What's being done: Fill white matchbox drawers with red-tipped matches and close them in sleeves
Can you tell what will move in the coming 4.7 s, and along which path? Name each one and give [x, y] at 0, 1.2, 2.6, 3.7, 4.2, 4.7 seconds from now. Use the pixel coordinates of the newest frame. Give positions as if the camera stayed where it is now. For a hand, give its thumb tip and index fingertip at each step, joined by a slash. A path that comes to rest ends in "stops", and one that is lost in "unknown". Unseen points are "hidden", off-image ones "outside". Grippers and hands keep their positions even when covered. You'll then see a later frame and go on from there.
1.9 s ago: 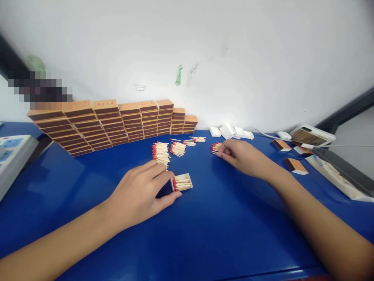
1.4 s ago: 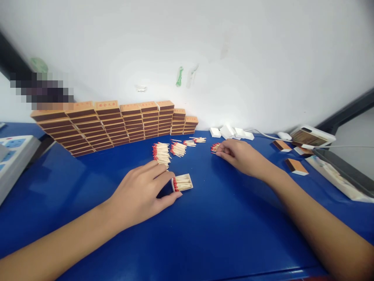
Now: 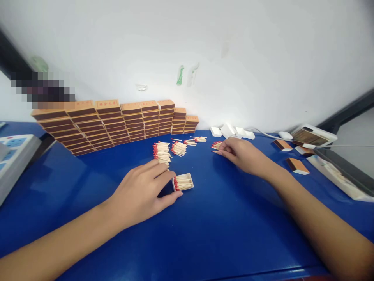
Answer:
red-tipped match: [217, 152] [219, 153] [185, 179] hidden hidden hidden
small bunch of red-tipped matches: hidden hidden [180, 152] [179, 153] [180, 178] [181, 177]
right hand: [218, 151]/[223, 155] [222, 150]/[225, 156] [192, 170]/[191, 173] [186, 150]/[186, 153] [187, 175]/[190, 180] [189, 175]/[187, 179]

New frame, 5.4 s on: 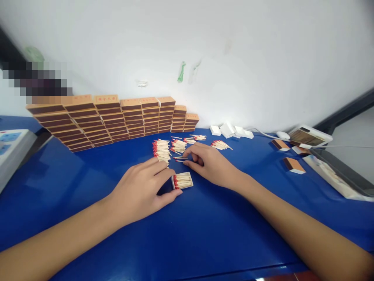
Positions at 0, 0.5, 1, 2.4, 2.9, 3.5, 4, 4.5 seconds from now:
right hand: [187, 161]/[186, 160] [186, 160]/[186, 162] [187, 159]/[189, 162] [179, 154]/[180, 156] [180, 154]/[179, 153] [180, 154]/[181, 153] [183, 155]/[183, 157] [187, 158]/[185, 161]

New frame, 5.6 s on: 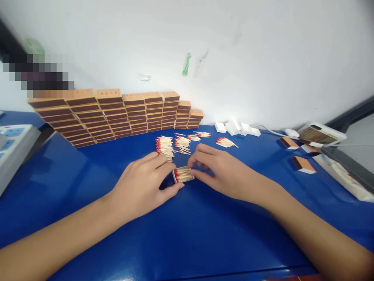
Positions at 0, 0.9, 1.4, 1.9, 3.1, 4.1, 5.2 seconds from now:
red-tipped match: [185, 153] [185, 153] [181, 152] [185, 153] [190, 156] [195, 151] [184, 171]
right hand: [192, 170]/[191, 172] [187, 155]/[187, 157] [185, 152]/[186, 155] [190, 152]/[190, 154] [195, 154]/[197, 157] [202, 151]/[204, 155] [192, 159]/[191, 162]

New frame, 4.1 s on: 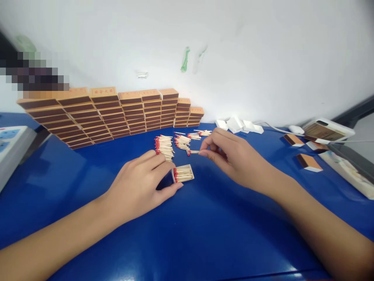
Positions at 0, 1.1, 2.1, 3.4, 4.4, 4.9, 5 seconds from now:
red-tipped match: [195, 151] [184, 173] hidden hidden hidden hidden hidden
right hand: [202, 151]/[205, 155] [192, 160]/[191, 163] [199, 152]/[201, 156] [200, 153]/[206, 156] [188, 150]/[190, 154] [190, 153]/[191, 156] [191, 153]/[192, 157]

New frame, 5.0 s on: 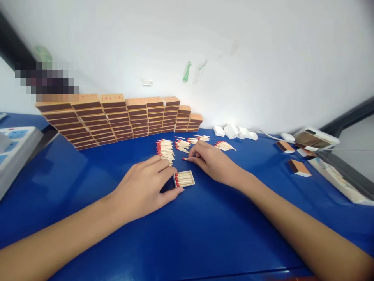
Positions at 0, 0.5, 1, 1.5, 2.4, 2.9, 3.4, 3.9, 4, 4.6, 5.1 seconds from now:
red-tipped match: [186, 158] [182, 171] [183, 172] hidden hidden hidden hidden hidden hidden hidden hidden
red-tipped match: hidden hidden hidden [220, 147] [219, 148] [187, 172] [183, 176] [183, 176] [183, 176] [183, 176] [198, 154]
right hand: [191, 156]/[192, 160] [186, 172]/[186, 176] [189, 171]/[188, 174] [224, 147]/[224, 151] [220, 148]/[223, 152] [195, 171]/[195, 173] [190, 178]/[191, 182] [191, 177]/[191, 181] [191, 177]/[191, 181] [188, 177]/[190, 181] [203, 154]/[204, 157]

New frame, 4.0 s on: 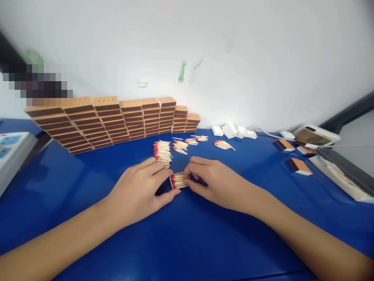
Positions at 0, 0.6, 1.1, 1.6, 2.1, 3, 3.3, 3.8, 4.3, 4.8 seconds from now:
white matchbox drawer: [179, 180] [180, 181] [182, 181] [184, 187] [183, 176] [182, 173] [183, 172] [183, 174] [184, 171] [182, 176]
orange matchbox sleeve: [193, 117] [193, 117] [193, 117] [193, 117] [213, 117] [205, 168] [204, 169] [204, 170] [205, 169] [202, 172]
red-tipped match: [181, 179] [180, 179] [196, 155] stops
left hand: [177, 186]/[170, 179] [177, 186]/[170, 180] [177, 187]/[172, 178] [179, 193]/[175, 185] [178, 185]/[173, 176] [177, 179]/[175, 169] [178, 179]/[177, 166] [179, 180]/[177, 169] [179, 180]/[179, 166] [185, 191]/[180, 170]
right hand: [189, 180]/[189, 184] [186, 179]/[188, 183] [201, 155]/[202, 158] [201, 117]/[206, 126] [213, 112]/[217, 119] [205, 178]/[204, 166] [206, 178]/[201, 163] [206, 179]/[199, 164] [205, 181]/[200, 165] [199, 182]/[192, 163]

